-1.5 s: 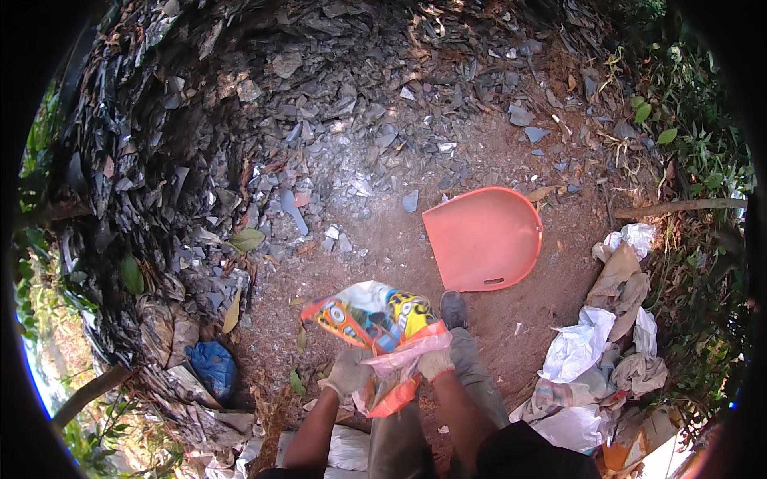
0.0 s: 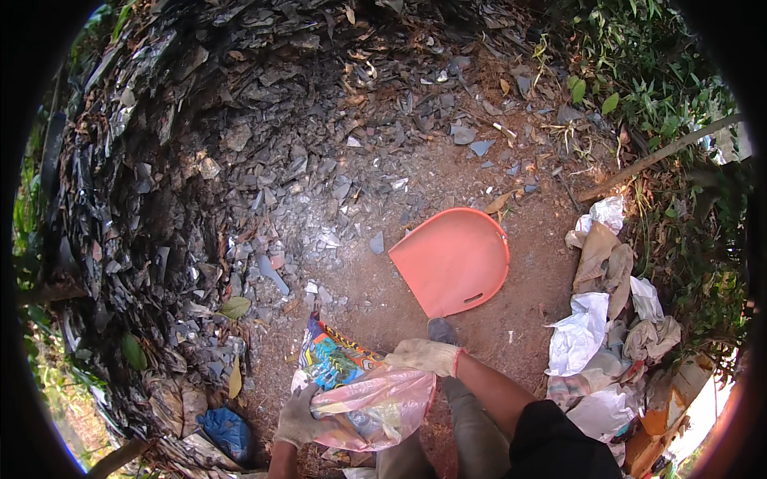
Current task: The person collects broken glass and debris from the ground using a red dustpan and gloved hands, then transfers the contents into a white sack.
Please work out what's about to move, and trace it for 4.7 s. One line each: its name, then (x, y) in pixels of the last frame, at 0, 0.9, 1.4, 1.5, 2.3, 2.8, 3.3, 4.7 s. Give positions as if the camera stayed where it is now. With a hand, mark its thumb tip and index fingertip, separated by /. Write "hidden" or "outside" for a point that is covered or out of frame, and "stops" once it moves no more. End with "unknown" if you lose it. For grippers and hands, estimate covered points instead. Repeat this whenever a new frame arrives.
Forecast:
colorful printed plastic sack: (363, 389) (378, 379) (369, 402) (382, 395) (417, 308) (418, 284) (312, 278) (333, 218)
red plastic dustpan: (452, 260) (452, 260) (452, 260) (452, 260) (452, 260) (452, 260) (438, 256) (399, 87)
left hand: (340, 421)/(320, 390) (347, 416)/(329, 400) (361, 424)/(367, 427) (355, 421)/(361, 423) (422, 286)/(408, 283) (378, 266)/(364, 262) (304, 280)/(280, 278) (385, 227)/(377, 231)
right hand: (389, 373)/(392, 375) (449, 351)/(448, 339) (410, 415)/(408, 402) (415, 424)/(403, 416) (462, 290)/(466, 272) (504, 243)/(492, 231) (481, 262)/(477, 257) (415, 117)/(414, 130)

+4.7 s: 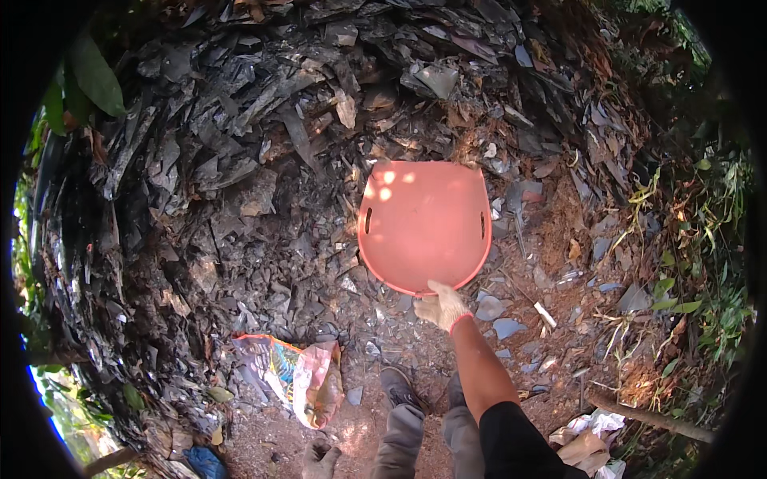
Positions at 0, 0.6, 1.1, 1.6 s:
large gray-green glass shard: (436, 80) (436, 80) (423, 146) (422, 231)
left hand: (337, 452)/(332, 447) (403, 131)/(396, 142) (396, 165)/(397, 165) (386, 241)/(386, 246)
right hand: (432, 285)/(429, 290) (537, 311)/(534, 307) (527, 348)/(526, 355) (590, 347)/(579, 352)

